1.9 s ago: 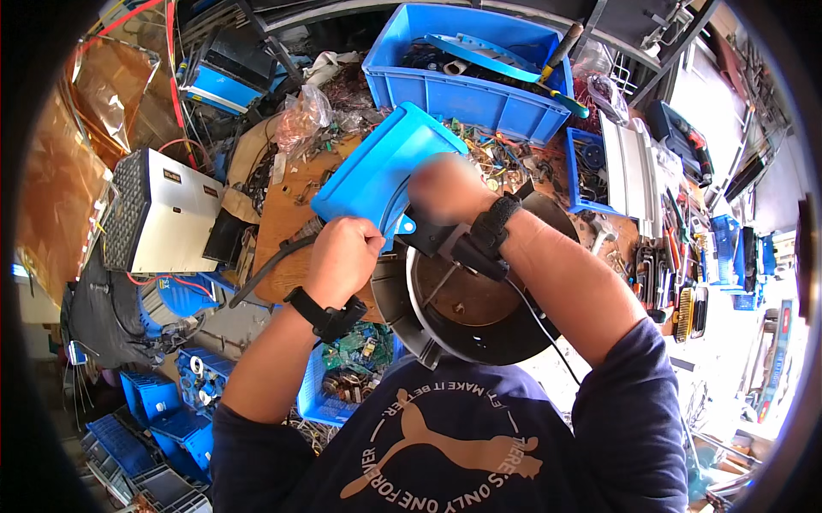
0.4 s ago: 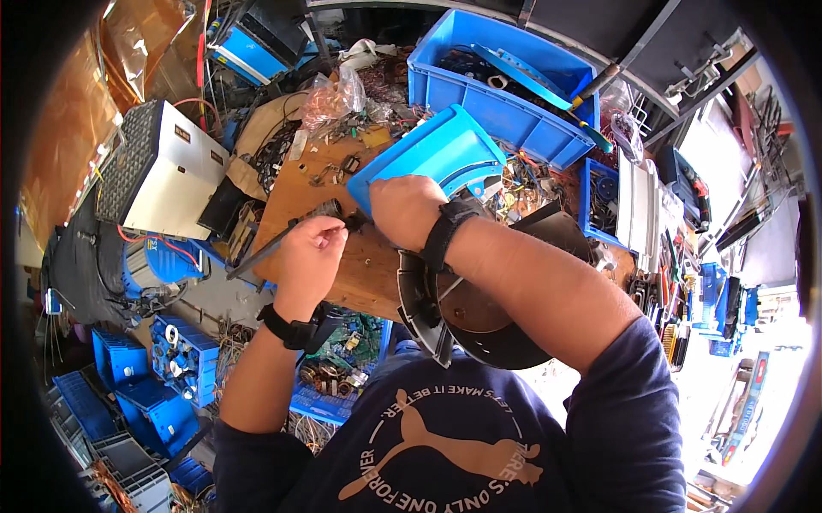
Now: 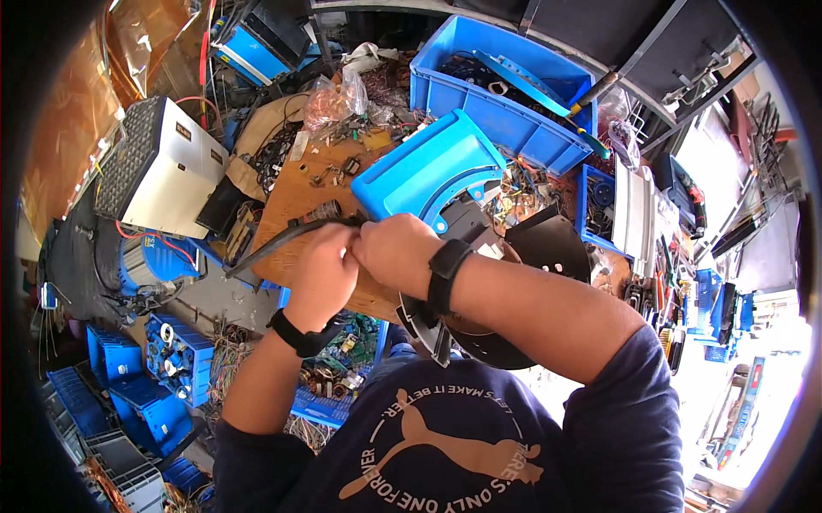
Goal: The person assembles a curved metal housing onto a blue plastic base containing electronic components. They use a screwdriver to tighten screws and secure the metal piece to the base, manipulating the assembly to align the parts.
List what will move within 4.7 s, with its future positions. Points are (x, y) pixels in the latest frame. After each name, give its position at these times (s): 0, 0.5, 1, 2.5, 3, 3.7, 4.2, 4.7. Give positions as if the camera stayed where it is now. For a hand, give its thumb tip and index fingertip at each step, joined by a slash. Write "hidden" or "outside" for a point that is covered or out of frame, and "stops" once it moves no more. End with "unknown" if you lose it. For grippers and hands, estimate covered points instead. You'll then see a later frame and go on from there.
metal drum housing with blue plastic base: (473, 244) (487, 236) (464, 246) (465, 240) (461, 260) stops
small black hex key: hidden (400, 268) (387, 250) (407, 250) (406, 252) (423, 205) (418, 207) (415, 213)
left hand: (354, 250)/(356, 230) (391, 275)/(377, 280) (375, 258)/(357, 268) (417, 256)/(406, 277) (416, 252)/(415, 265) (418, 215)/(413, 217) (416, 214)/(409, 215) (410, 222)/(411, 220)
right hand: (377, 256)/(375, 251) (427, 250)/(417, 242) (440, 189)/(431, 184) (434, 185)/(427, 182) (406, 241)/(403, 237) (439, 206)/(443, 202) (428, 206)/(441, 212) (425, 222)/(444, 226)

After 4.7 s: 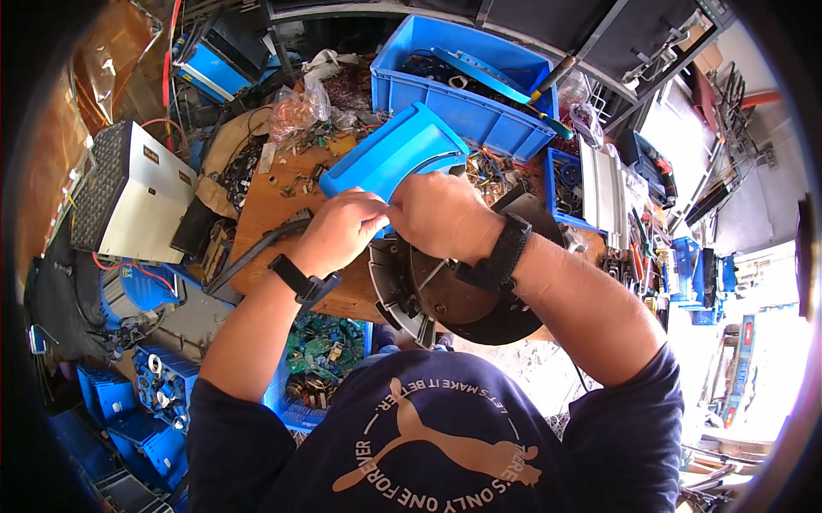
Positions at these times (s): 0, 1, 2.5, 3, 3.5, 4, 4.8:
right hand: (400, 215)/(419, 218) (410, 235)/(416, 234) (402, 241)/(408, 236) (401, 234)/(413, 239) (407, 230)/(411, 224) (390, 217)/(412, 218) (392, 237)/(418, 228)

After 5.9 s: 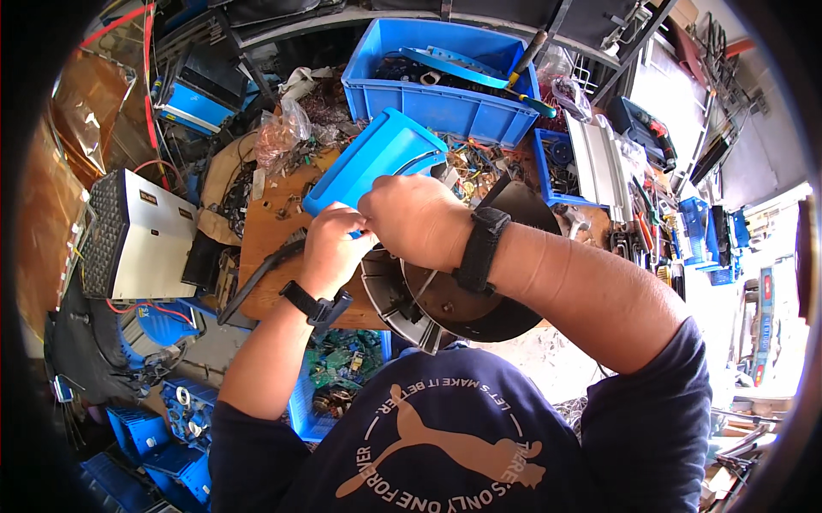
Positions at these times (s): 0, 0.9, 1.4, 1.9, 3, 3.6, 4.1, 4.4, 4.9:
metal drum housing with blue plastic base: (424, 237) (428, 250) (441, 247) (440, 235) (427, 234) stops
left hand: (377, 235)/(370, 230) (362, 239)/(361, 240) (356, 232)/(356, 234) (353, 229)/(350, 235) (350, 235)/(352, 224) (372, 231)/(374, 224) (366, 234)/(364, 225) stops
right hand: (391, 234)/(389, 225) (397, 217)/(403, 211) (422, 214)/(426, 210) (456, 189)/(460, 186) (393, 212)/(398, 205) (380, 220)/(391, 215) (359, 214)/(373, 204) (371, 225)/(376, 219) (377, 226)/(364, 219)

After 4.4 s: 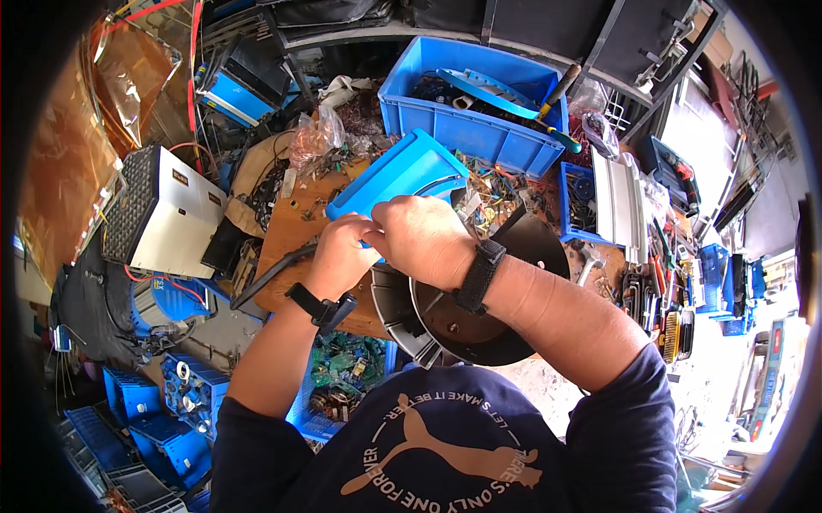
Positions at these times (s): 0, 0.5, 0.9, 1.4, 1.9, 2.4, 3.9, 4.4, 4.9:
small black hex key: hidden hidden (371, 235) (343, 234) (333, 241) (381, 213) (387, 238) (382, 242) (380, 242)
left hand: (385, 244)/(380, 238) (383, 246)/(382, 241) (381, 240)/(377, 236) (354, 240)/(352, 237) (345, 248)/(344, 246) (385, 231)/(380, 228) (372, 260)/(374, 249) (374, 257)/(376, 249) (381, 251)/(381, 246)
right hand: (387, 238)/(392, 234) (392, 240)/(381, 232) (404, 222)/(404, 217) (389, 243)/(392, 244) (396, 245)/(396, 243) (385, 225)/(385, 216) (393, 214)/(395, 216) (387, 229)/(389, 225) (393, 240)/(391, 238)

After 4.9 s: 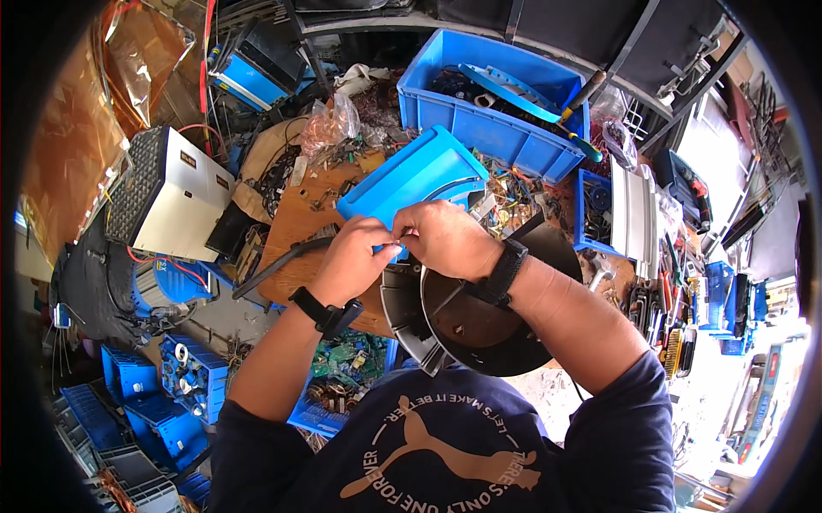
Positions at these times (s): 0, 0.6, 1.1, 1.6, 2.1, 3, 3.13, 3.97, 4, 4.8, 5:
small black hex key: (392, 242) (402, 244) (433, 229) (614, 314) (620, 330) (556, 338) (555, 337) hidden hidden hidden hidden
left hand: (393, 251)/(392, 246) (384, 249)/(393, 243) (379, 247)/(387, 234) (398, 220)/(396, 206) (367, 224)/(360, 215) (313, 307)/(308, 309) (313, 300)/(308, 301) (327, 353)/(323, 352) (327, 355)/(322, 353) (385, 344)/(383, 343) (410, 336)/(405, 329)
right hand: (406, 242)/(404, 239) (415, 233)/(427, 238) (453, 222)/(463, 225) (632, 324)/(630, 331) (630, 341)/(628, 346) (563, 346)/(556, 349) (558, 348)/(551, 353) (588, 329)/(582, 321) (586, 329)/(580, 321) (556, 362)/(573, 343) (561, 365)/(577, 350)

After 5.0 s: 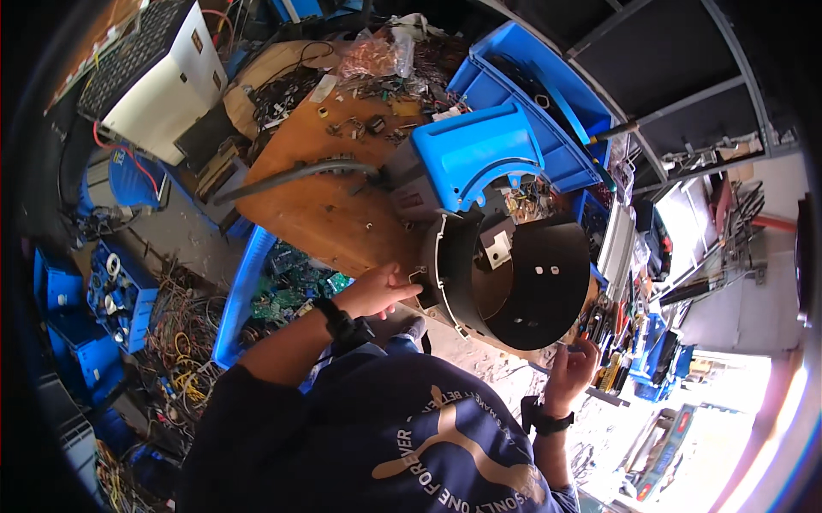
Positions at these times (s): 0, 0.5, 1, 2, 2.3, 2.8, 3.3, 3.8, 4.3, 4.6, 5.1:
metal drum housing with blue plastic base: (488, 224) (492, 228) (493, 225) (492, 231) (493, 230) (485, 228) (485, 226) (492, 229) (449, 219) (421, 209) (423, 215)
left hand: (416, 294)/(404, 285) (422, 289)/(425, 281) (419, 279)/(427, 281) (423, 275)/(418, 260) (424, 278)/(419, 264) (423, 290)/(427, 277) (416, 293)/(421, 278) (416, 287)/(418, 275) (391, 280)/(389, 270) (372, 279)/(367, 268) (359, 295)/(356, 280)
right hand: (557, 351)/(574, 340) (506, 350)/(517, 335) (522, 343)/(525, 338) (527, 348)/(527, 338) (527, 350)/(527, 331) (533, 350)/(536, 327) (526, 356)/(532, 329) (519, 366)/(539, 334) (498, 410)/(502, 399) (470, 436)/(472, 433) (466, 442)/(461, 442)

